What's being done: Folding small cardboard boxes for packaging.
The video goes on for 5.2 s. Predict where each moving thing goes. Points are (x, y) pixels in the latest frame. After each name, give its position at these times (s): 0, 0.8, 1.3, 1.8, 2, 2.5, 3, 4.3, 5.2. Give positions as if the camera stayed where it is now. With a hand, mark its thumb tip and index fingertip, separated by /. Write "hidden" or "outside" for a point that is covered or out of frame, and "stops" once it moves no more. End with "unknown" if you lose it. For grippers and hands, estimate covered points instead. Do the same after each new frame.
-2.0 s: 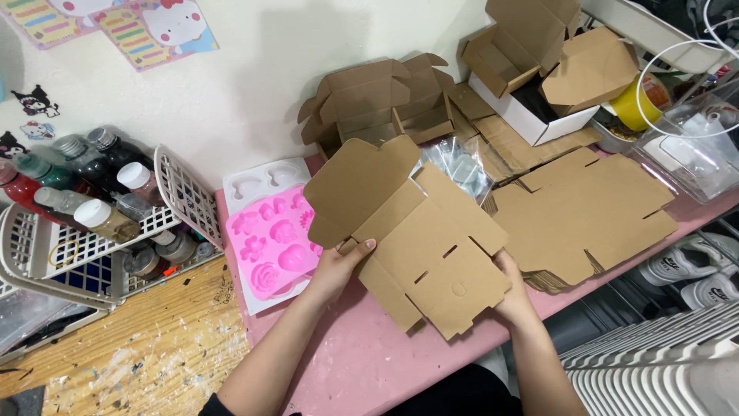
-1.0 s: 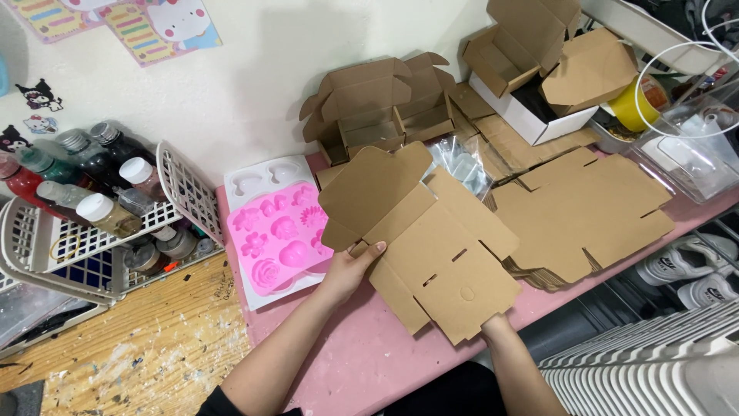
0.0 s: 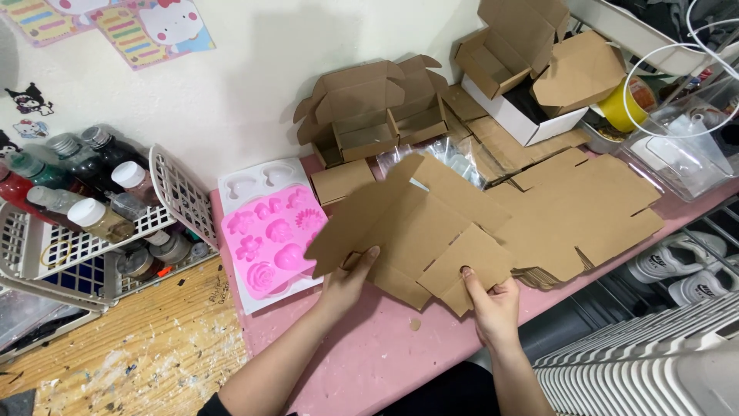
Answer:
brown die-cut cardboard mailer box: (418, 237) (425, 244) (434, 249) (422, 232) (427, 241) (424, 261) (429, 282) (408, 288) (406, 267)
left hand: (373, 251)/(369, 245) (381, 253)/(379, 243) (390, 270)/(391, 263) (378, 255)/(380, 254) (380, 255)/(384, 256) (378, 259)/(376, 237) (388, 274)/(392, 260) (383, 276)/(387, 253) (373, 320)/(355, 214)
right hand: (468, 272)/(469, 260) (491, 298)/(482, 268) (474, 281)/(476, 261) (519, 273)/(488, 244) (540, 277)/(498, 246) (527, 273)/(519, 258) (504, 292)/(497, 274) (434, 315)/(438, 301) (431, 292)/(433, 262)

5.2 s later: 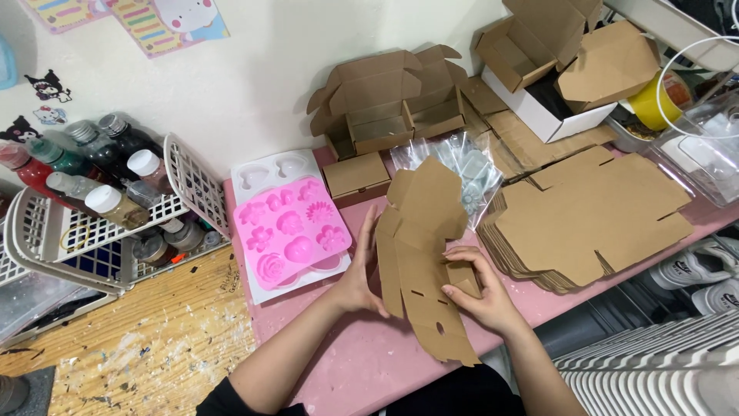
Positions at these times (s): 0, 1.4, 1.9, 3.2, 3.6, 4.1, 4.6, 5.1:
brown die-cut cardboard mailer box: (421, 263) (432, 268) (432, 270) (432, 263) (433, 254) (434, 251) stops
left hand: (386, 316)/(371, 207) (415, 311)/(416, 269) (414, 309)/(416, 267) (423, 305)/(423, 263) (415, 296)/(411, 294) (423, 297)/(429, 283) (423, 292)/(421, 268) (423, 291)/(421, 280)
right hand: (446, 289)/(449, 259) (451, 312)/(456, 260) (478, 310)/(474, 297) (469, 346)/(464, 300) (462, 307)/(467, 296) (459, 293)/(469, 282) (463, 298)/(483, 276) (453, 303)/(461, 279)

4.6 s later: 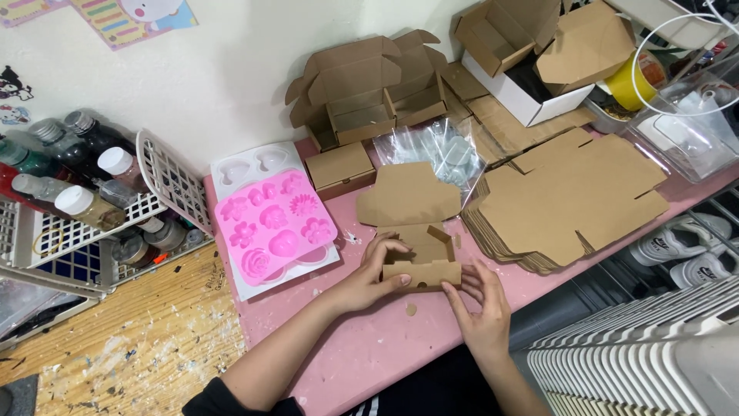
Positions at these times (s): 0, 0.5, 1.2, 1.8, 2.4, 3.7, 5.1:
left hand: (409, 281)/(406, 258) (409, 280)/(407, 269) (415, 296)/(407, 285) (417, 300)/(409, 288) (420, 301)/(404, 286) (408, 302)/(399, 295) (379, 254)/(381, 251)
right hand: (448, 285)/(467, 262) (439, 291)/(446, 267) (434, 297)/(442, 278) (437, 295)/(440, 286) (436, 296)/(442, 289) (434, 299)/(440, 295) (438, 254)/(436, 247)

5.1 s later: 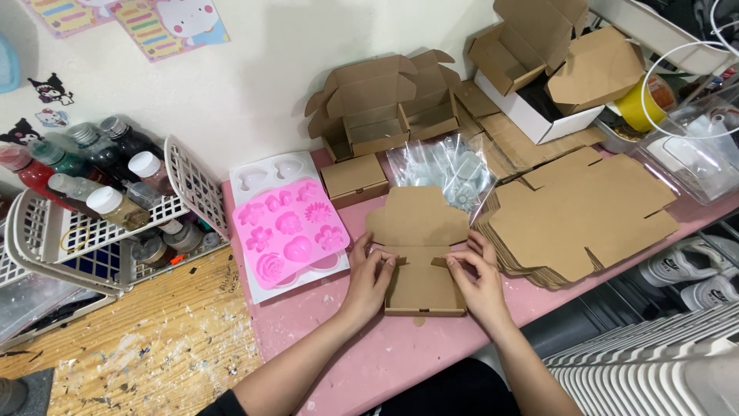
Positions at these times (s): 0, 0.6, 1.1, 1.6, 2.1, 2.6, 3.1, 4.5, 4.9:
brown die-cut cardboard mailer box: (421, 259) (420, 257) (420, 268) (421, 284) (415, 277) (418, 274) (415, 264) (418, 268) (418, 269)
left hand: (392, 262)/(393, 259) (394, 265)/(351, 226) (386, 257)/(361, 227) (393, 267)/(375, 257) (391, 275)/(359, 232) (386, 270)/(367, 227) (381, 257)/(351, 226) (390, 269)/(377, 232) (389, 267)/(374, 230)
right hand: (450, 264)/(448, 257) (450, 264)/(481, 228) (453, 260)/(473, 229) (454, 262)/(472, 248) (449, 265)/(471, 239) (447, 271)/(473, 232) (445, 269)/(469, 230) (431, 267)/(432, 264) (458, 256)/(455, 240)

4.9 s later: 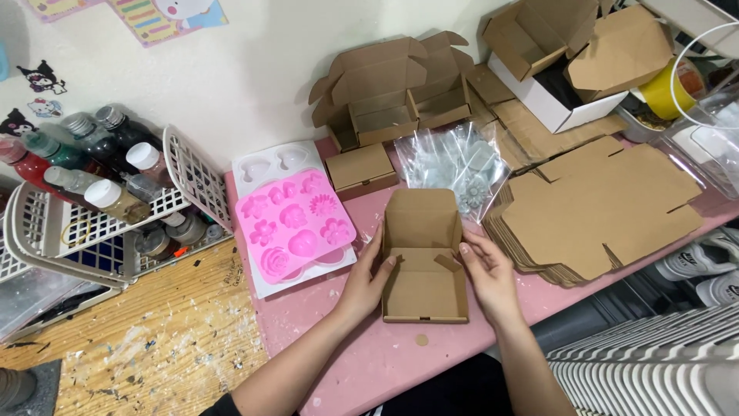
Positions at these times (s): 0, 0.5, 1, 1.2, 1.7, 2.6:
brown die-cut cardboard mailer box: (424, 261) (417, 268) (421, 276) (423, 272) (419, 245) (415, 273)
left hand: (394, 259)/(379, 221) (391, 261)/(380, 225) (387, 266)/(383, 240) (389, 256)/(386, 233) (398, 257)/(373, 217) (386, 249)/(388, 245)
right hand: (465, 249)/(462, 232) (453, 275)/(456, 230) (449, 264)/(455, 241) (446, 270)/(453, 237) (447, 251)/(444, 227) (434, 251)/(435, 243)

